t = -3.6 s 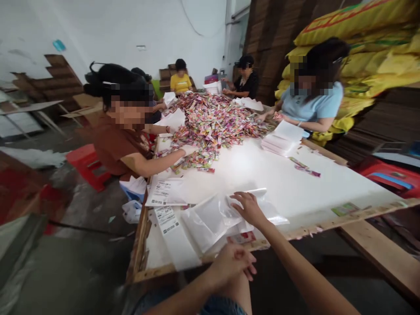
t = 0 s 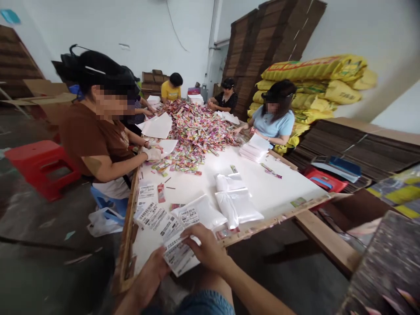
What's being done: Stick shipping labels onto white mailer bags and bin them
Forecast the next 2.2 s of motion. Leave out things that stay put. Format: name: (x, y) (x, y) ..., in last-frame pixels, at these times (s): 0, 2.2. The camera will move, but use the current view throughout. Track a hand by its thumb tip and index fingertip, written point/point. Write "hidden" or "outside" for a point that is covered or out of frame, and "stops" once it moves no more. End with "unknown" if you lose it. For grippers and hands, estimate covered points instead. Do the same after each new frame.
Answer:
shipping label strip: (167, 236) (179, 232)
right hand: (184, 244)/(179, 242) (211, 237)/(209, 212)

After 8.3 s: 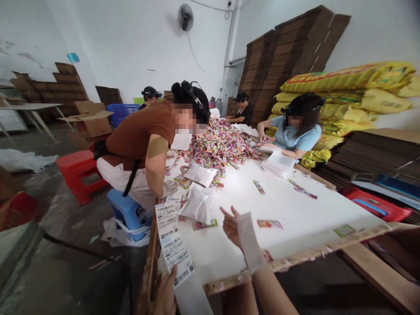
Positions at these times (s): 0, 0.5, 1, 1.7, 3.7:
white mailer bag: (199, 204) (201, 210) (230, 243) (232, 250) hidden
single shipping label: (249, 242) (235, 243) (255, 228) (219, 233) hidden
right hand: (230, 209)/(228, 215) (216, 218)/(217, 229) (256, 211)/(253, 214) (222, 227)/(223, 222) (194, 235)/(196, 236)

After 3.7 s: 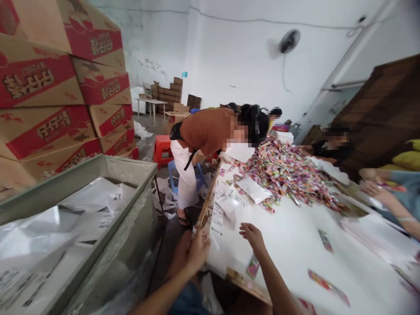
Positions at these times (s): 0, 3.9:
shipping label strip: (217, 223) (219, 215)
left hand: (211, 237)/(209, 229) (119, 233)/(124, 212)
right hand: (243, 224)/(242, 227) (197, 311)/(196, 302)

